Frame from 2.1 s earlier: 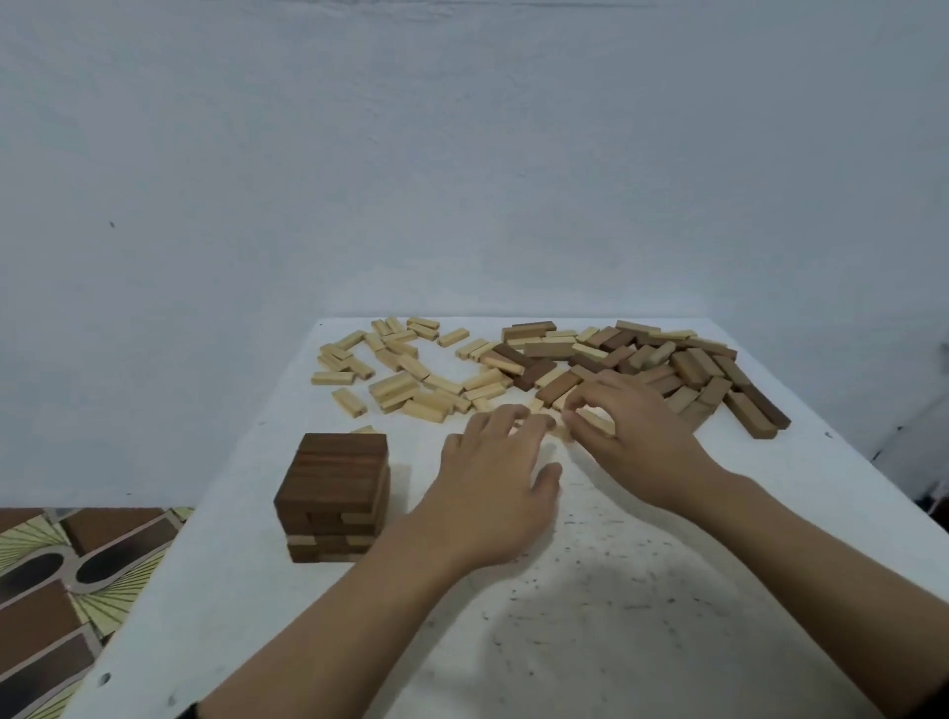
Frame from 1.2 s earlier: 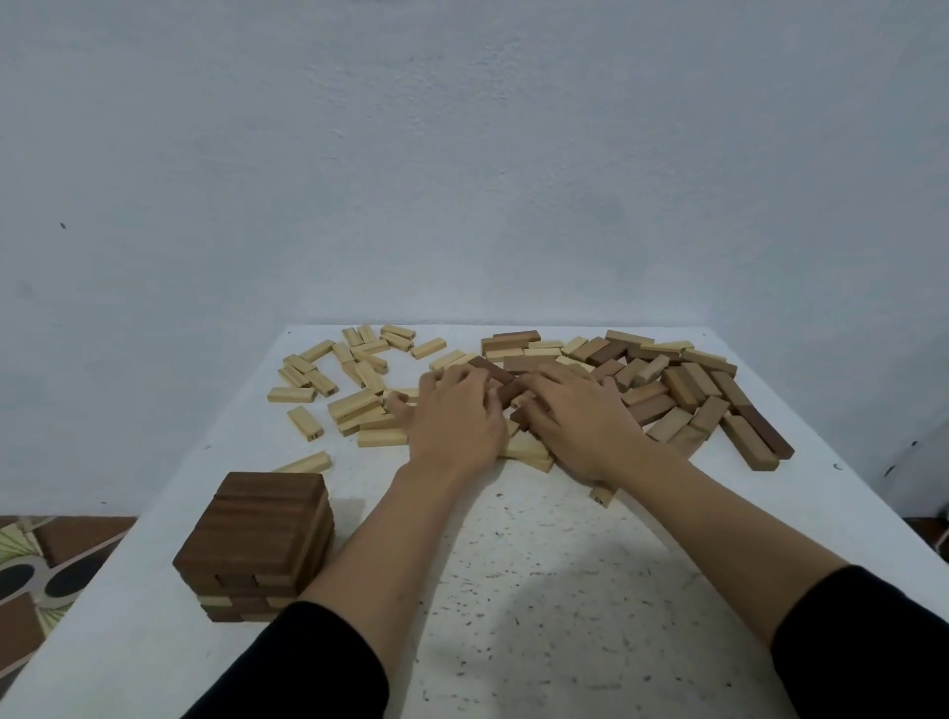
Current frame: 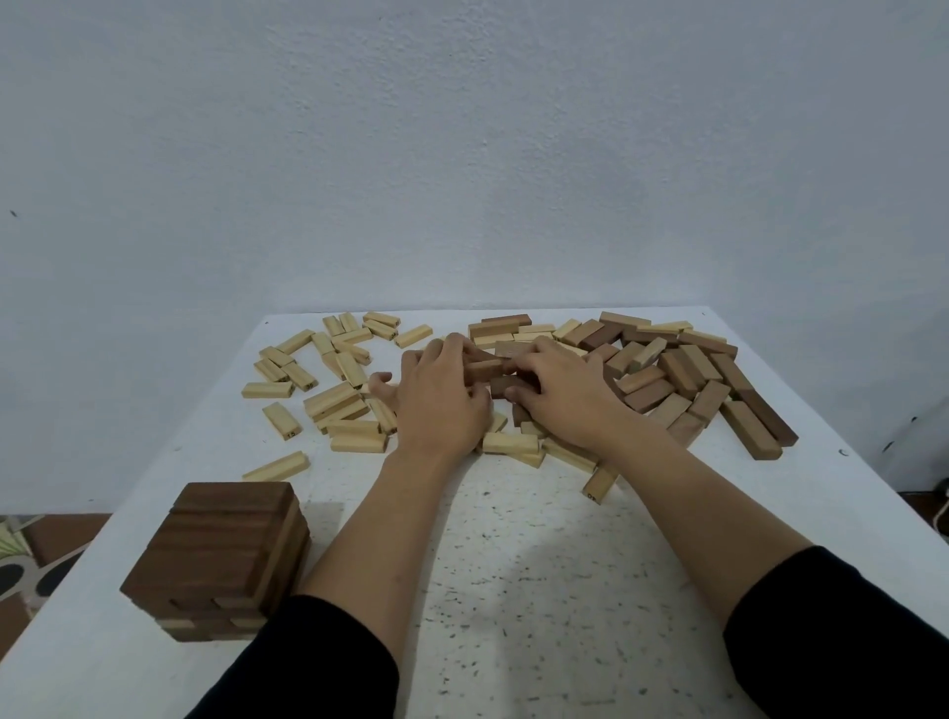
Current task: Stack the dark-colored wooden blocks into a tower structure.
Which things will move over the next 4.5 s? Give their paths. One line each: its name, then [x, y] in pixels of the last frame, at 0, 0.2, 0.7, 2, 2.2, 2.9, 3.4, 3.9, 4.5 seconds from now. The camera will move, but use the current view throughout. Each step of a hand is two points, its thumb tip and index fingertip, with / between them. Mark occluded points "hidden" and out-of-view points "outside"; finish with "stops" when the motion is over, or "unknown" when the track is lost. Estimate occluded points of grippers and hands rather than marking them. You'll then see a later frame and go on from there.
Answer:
light brown wooden block: [483, 368] [489, 359] [484, 363] [455, 525] [454, 525] [459, 538] [471, 528] [456, 536] [468, 558]
dark brown wooden block: [504, 385] [508, 376] [513, 424] [503, 537] [503, 537] [503, 537] [497, 529] [480, 543] [499, 549]
dark brown wooden block: hidden hidden hidden [476, 363] [497, 345] [553, 529] [526, 540] [506, 555] [530, 553]
left hand: [474, 381]/[478, 356] [478, 365]/[485, 355] [463, 357]/[488, 358] [461, 520]/[479, 501] [461, 521]/[480, 499] [484, 540]/[486, 489] [528, 593]/[497, 489] [526, 597]/[485, 501] [508, 602]/[480, 512]
right hand: [507, 379]/[501, 369] [511, 376]/[504, 358] [511, 381]/[502, 380] [492, 375]/[484, 365] [511, 359]/[495, 342] [534, 559]/[525, 523] [526, 553]/[516, 475] [504, 595]/[507, 499] [520, 612]/[503, 500]

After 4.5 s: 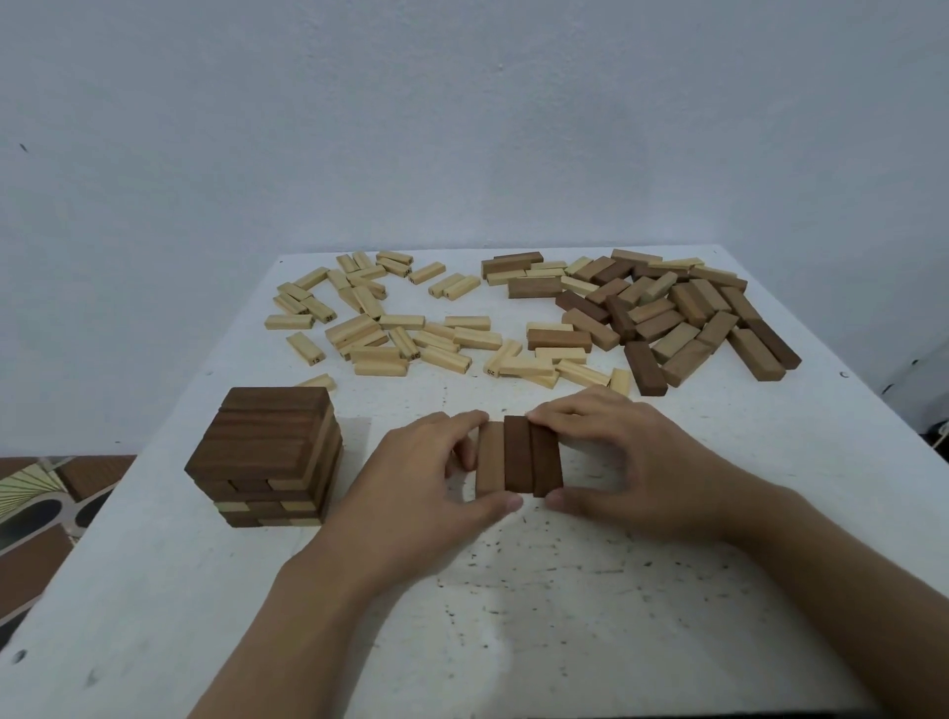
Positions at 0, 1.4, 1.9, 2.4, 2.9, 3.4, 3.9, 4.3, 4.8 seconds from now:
light brown wooden block: [491, 458] [492, 488] [495, 479] [457, 396] [244, 369] [246, 413] stops
dark brown wooden block: [517, 454] [521, 487] [526, 478] [498, 394] [273, 369] [271, 416] [277, 420] stops
dark brown wooden block: [546, 458] [548, 483] [555, 474] [537, 391] [327, 366] [320, 410] stops
left hand: [528, 493]/[500, 421] [540, 541]/[517, 458] [545, 543]/[521, 454] [521, 486]/[488, 366] [215, 442]/[256, 318] [220, 480]/[250, 366] [219, 481]/[256, 368] [205, 483]/[260, 369] [206, 483]/[259, 370]
right hand: [539, 503]/[521, 413] [539, 538]/[517, 451] [545, 531]/[527, 442] [518, 462]/[494, 335] [244, 435]/[269, 330] [222, 464]/[263, 377] [218, 470]/[259, 365] [224, 469]/[266, 374] [222, 475]/[266, 379]

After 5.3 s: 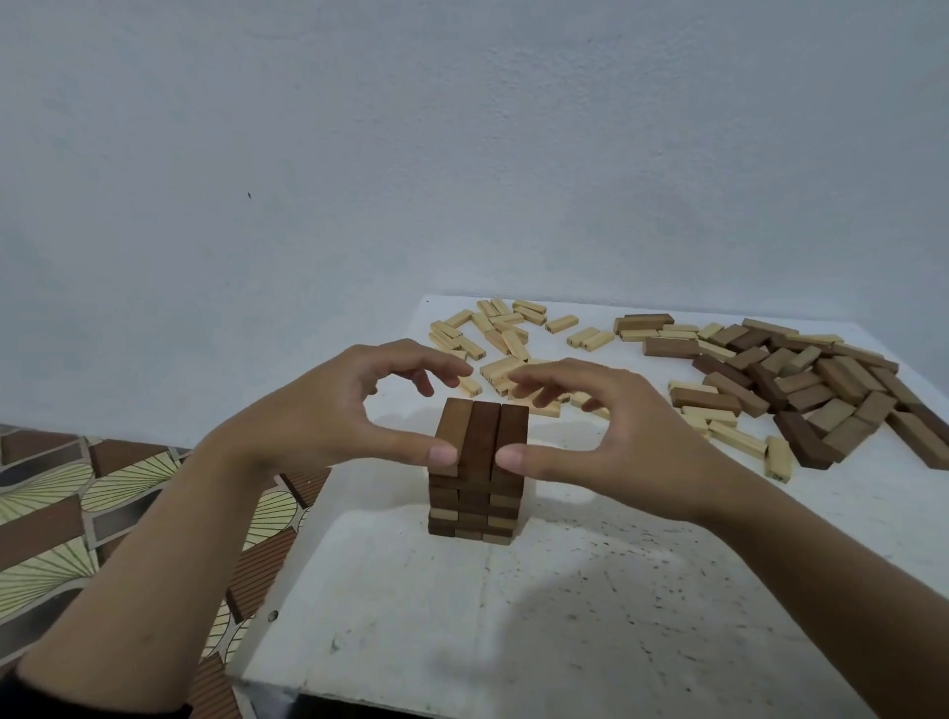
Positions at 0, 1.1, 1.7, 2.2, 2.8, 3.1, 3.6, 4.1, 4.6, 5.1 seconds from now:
left hand: [452, 457]/[472, 379] [444, 524]/[454, 409] [443, 524]/[456, 407] [443, 527]/[453, 407] [446, 527]/[455, 406] [441, 531]/[455, 411] [441, 539]/[461, 416] [433, 448]/[448, 376] [633, 364]/[634, 358] [740, 458]/[728, 413]
right hand: [500, 459]/[504, 377] [494, 537]/[508, 419] [494, 539]/[510, 415] [495, 537]/[509, 412] [495, 539]/[509, 416] [497, 538]/[508, 417] [497, 539]/[508, 412] [523, 516]/[532, 393] [674, 395]/[671, 410] [796, 435]/[792, 434]

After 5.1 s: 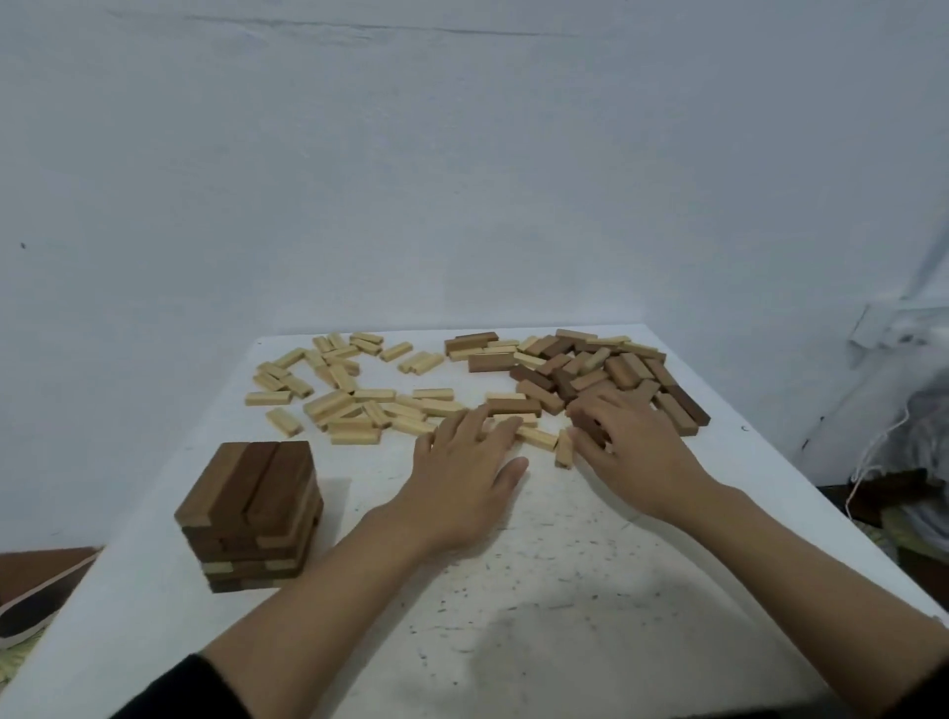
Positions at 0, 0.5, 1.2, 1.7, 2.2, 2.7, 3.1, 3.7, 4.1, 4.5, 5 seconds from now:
reddish brown wooden block: [513, 406] [513, 406] [501, 406] [507, 408] [508, 417] [505, 406] [505, 445] [498, 439] [503, 437] [487, 453] [465, 476]
tan brown wooden block: [540, 394] hidden hidden hidden hidden [535, 394] [536, 413] [519, 436] [522, 438] [514, 443] [493, 475]
dark brown wooden block: hidden hidden hidden hidden hidden hidden hidden [590, 417] [590, 422] [580, 425] [575, 453]
small pale wooden block: [565, 448] [565, 448] [565, 448] [565, 448] [565, 448] [565, 448] [565, 448] [565, 448] [557, 439] [554, 417] [542, 420]
small pale wooden block: hidden hidden [530, 384] [528, 382] [514, 367] [474, 380] stops
left hand: [522, 454]/[519, 415] [476, 423]/[486, 413] [476, 417]/[490, 420] [506, 416]/[506, 405] [512, 419]/[513, 410] [514, 408]/[526, 403] [536, 452]/[531, 444] [536, 430]/[532, 419] [541, 428]/[532, 423] [540, 436]/[546, 420] [539, 460]/[522, 473]
right hand: [571, 426]/[570, 425] [517, 435]/[530, 432] [536, 398]/[537, 397] [537, 384]/[528, 380] [531, 384]/[520, 371] [543, 412]/[537, 402] [530, 408]/[536, 421] [581, 441]/[565, 428] [554, 441]/[547, 436] [574, 405]/[578, 410] [572, 442]/[584, 467]

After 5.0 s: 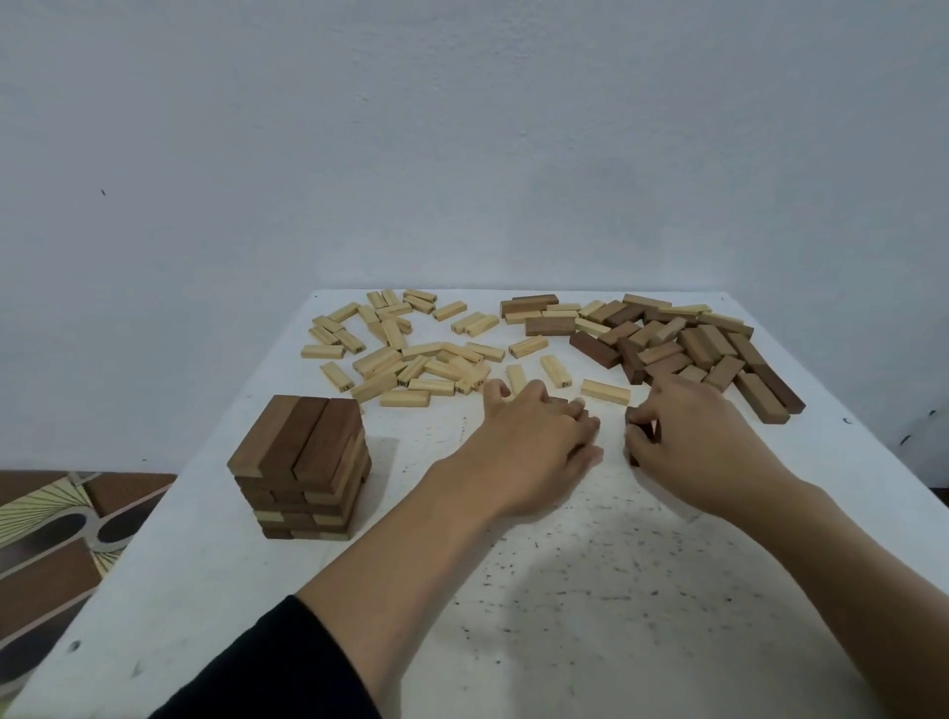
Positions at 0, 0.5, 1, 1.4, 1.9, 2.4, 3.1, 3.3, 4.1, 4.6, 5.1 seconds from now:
reddish brown wooden block: [514, 449] [483, 478] [452, 521] [458, 544] [460, 548] [461, 545] [474, 542] [485, 534] [507, 543] stops
tan brown wooden block: [544, 450] [514, 489] [477, 537] [488, 534] [488, 546] [489, 543] [502, 536] [511, 528] [523, 518] [513, 515] [512, 515]
dark brown wooden block: [642, 436] [542, 515] [504, 534] [514, 529] [515, 541] [517, 540] [528, 528] [538, 520] [533, 498] [507, 492] [506, 491]
left hand: [598, 438]/[576, 450] [531, 528]/[533, 465] [492, 577]/[492, 482] [513, 577]/[501, 484] [501, 597]/[486, 489] [497, 596]/[481, 482] [523, 582]/[500, 485] [537, 574]/[511, 480] [528, 557]/[518, 441] [550, 569]/[506, 461] [506, 570]/[494, 462]
right hand: [635, 421]/[646, 449] [542, 511]/[529, 499] [496, 590]/[483, 480] [502, 580]/[484, 484] [508, 603]/[486, 497] [501, 600]/[488, 500] [520, 580]/[488, 492] [531, 570]/[494, 481] [566, 471]/[518, 456] [542, 542]/[524, 464] [554, 514]/[538, 465]

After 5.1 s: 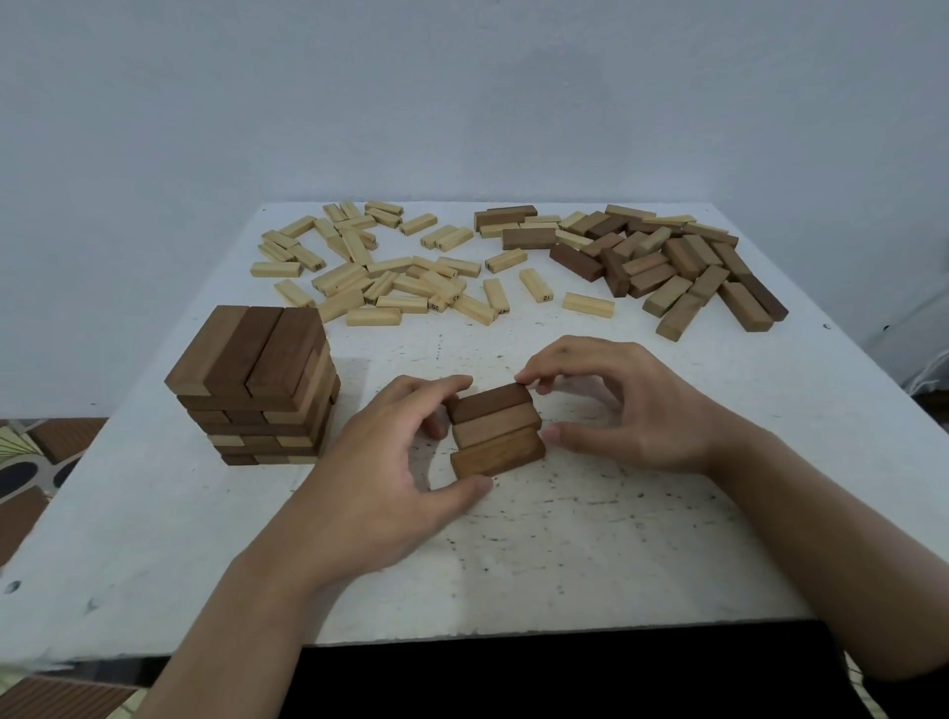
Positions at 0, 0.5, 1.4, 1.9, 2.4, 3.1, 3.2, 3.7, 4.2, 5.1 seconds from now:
reddish brown wooden block: [498, 454] [498, 445] [497, 443] [497, 444] [500, 444] [498, 442] [498, 443] [499, 444] [526, 435] [305, 297]
tan brown wooden block: [497, 426] [492, 418] [491, 416] [493, 417] [494, 416] [492, 414] [494, 415] [495, 417] [517, 405] [301, 248]
dark brown wooden block: [489, 402] [485, 393] [487, 393] [487, 393] [492, 393] [488, 393] [489, 392] [491, 394] [511, 381] [298, 206]
left hand: [492, 479]/[476, 373] [492, 454]/[467, 354] [472, 451]/[446, 400] [474, 457]/[444, 398] [506, 457]/[490, 347] [482, 454]/[468, 347] [485, 456]/[474, 351] [495, 460]/[474, 377] [517, 461]/[489, 389] [261, 334]/[278, 209]
right hand: [539, 423]/[521, 375] [523, 418]/[510, 369] [538, 445]/[524, 375] [533, 447]/[521, 378] [523, 461]/[504, 348] [520, 461]/[500, 377] [520, 460]/[500, 375] [524, 460]/[498, 377] [542, 446]/[525, 381] [347, 337]/[354, 225]

